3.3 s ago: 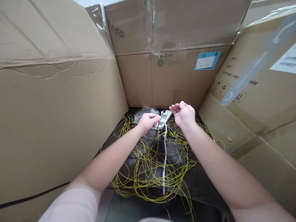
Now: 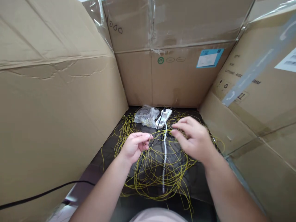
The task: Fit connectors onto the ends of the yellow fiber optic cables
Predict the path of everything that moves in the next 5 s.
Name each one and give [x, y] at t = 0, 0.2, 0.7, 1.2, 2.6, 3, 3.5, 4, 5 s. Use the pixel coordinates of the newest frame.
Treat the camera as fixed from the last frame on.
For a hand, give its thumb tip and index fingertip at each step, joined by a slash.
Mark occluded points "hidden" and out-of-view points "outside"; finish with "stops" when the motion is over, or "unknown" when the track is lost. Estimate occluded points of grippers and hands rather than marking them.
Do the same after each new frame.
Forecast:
yellow fiber optic cable: [161, 131] [158, 131] [163, 135] [165, 138] [156, 137] [156, 137] [156, 137] [157, 137] [162, 140]
small black connector: [151, 136] [155, 138] [162, 133] [165, 134] [159, 127] [159, 128] [160, 128] [160, 128] [163, 133]
left hand: [150, 137]/[152, 137] [154, 133]/[155, 134] [160, 138]/[162, 129] [163, 137]/[165, 134] [159, 127]/[160, 128] [159, 127]/[160, 129] [159, 128]/[160, 128] [159, 128]/[161, 129] [163, 130]/[164, 130]
right hand: [174, 132]/[171, 127] [160, 143]/[155, 137] [166, 139]/[164, 138] [167, 138]/[165, 138] [179, 136]/[175, 137] [167, 137]/[165, 138] [167, 137]/[166, 139] [167, 137]/[167, 139] [167, 134]/[166, 131]

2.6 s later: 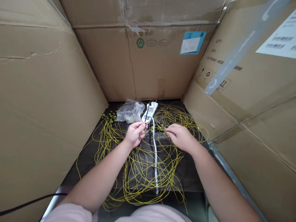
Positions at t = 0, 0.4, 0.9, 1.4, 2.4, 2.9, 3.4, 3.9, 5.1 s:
yellow fiber optic cable: [144, 137] [144, 137] [144, 137] [145, 137] [150, 139] [150, 140] [152, 139] [153, 140] [157, 122]
small black connector: [146, 125] [147, 126] [147, 126] [147, 126] [151, 131] [152, 132] [153, 131] [154, 131] [128, 95]
yellow connector cap: hidden hidden hidden hidden [155, 130] [154, 131] [154, 131] [155, 132] [131, 93]
left hand: [147, 125]/[148, 125] [146, 125]/[148, 126] [146, 126]/[148, 126] [147, 126]/[148, 126] [151, 128]/[152, 128] [151, 130]/[153, 128] [153, 131]/[156, 131] [154, 133]/[158, 133] [126, 98]/[128, 92]
right hand: [168, 132]/[164, 132] [156, 133]/[154, 135] [155, 133]/[155, 135] [155, 134]/[156, 136] [156, 131]/[154, 128] [155, 132]/[154, 130] [156, 132]/[154, 130] [156, 133]/[154, 132] [175, 120]/[174, 115]

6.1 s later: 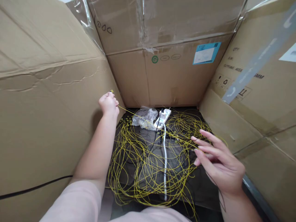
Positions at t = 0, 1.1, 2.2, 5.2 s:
yellow fiber optic cable: hidden hidden [177, 133] [140, 134]
right hand: [198, 152]/[198, 150] [193, 170]/[184, 164] [190, 133]/[188, 134] [200, 116]/[199, 118]

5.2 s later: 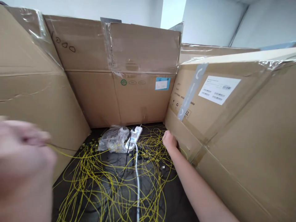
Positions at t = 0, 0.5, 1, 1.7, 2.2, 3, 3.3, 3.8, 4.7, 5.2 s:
yellow fiber optic cable: [109, 162] [144, 151] [144, 152] [151, 160] [128, 163] [156, 172] [159, 169] [137, 164] [128, 169] [109, 168]
right hand: [166, 132]/[166, 134] [146, 141]/[148, 142] [154, 149]/[153, 152] [176, 166]/[163, 165] [154, 155]/[151, 161] [152, 153]/[153, 159] [157, 148]/[153, 150] [157, 150]/[152, 152] [151, 169]/[146, 163] [126, 181]/[119, 159]

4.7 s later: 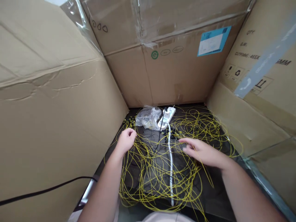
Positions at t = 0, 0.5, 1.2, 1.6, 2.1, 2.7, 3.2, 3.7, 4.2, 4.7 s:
yellow fiber optic cable: [160, 142] [143, 137] [160, 125] [152, 144] [166, 158] [172, 144] [174, 147] [171, 145] stops
left hand: [135, 133]/[137, 136] [144, 125]/[145, 128] [115, 116]/[114, 120] [142, 128]/[140, 129] [175, 146]/[178, 150] [173, 137]/[177, 141] [176, 144]/[179, 146] [172, 139]/[174, 144] [174, 141]/[178, 146] [172, 139]/[176, 145]
right hand: [184, 148]/[178, 142] [159, 151]/[152, 132] [204, 112]/[209, 122] [166, 148]/[174, 151] [156, 182]/[165, 179] [178, 135]/[174, 135] [176, 137]/[175, 137] [175, 139]/[175, 140] [176, 136]/[174, 138] [176, 137]/[174, 139]

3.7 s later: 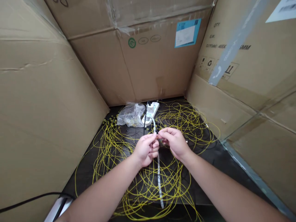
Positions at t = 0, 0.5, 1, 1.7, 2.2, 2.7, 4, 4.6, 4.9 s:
yellow fiber optic cable: [156, 141] [157, 139] [157, 140] [167, 143] [170, 135] [166, 136] [160, 136] [162, 139] [162, 140]
small black connector: [157, 134] [158, 132] [158, 133] hidden hidden hidden [163, 133] [162, 134] [162, 135]
left hand: [157, 133]/[159, 139] [159, 135]/[163, 141] [157, 134]/[162, 140] [164, 142]/[168, 147] [166, 146]/[170, 151] [166, 132]/[167, 132] [163, 135]/[167, 143] [165, 137]/[169, 145] [165, 138]/[170, 147]
right hand: [159, 133]/[159, 135] [160, 130]/[158, 133] [160, 130]/[159, 133] [168, 124]/[166, 126] [181, 118]/[181, 122] [161, 140]/[160, 139] [164, 128]/[163, 133] [164, 133]/[164, 139] [164, 136]/[163, 141]

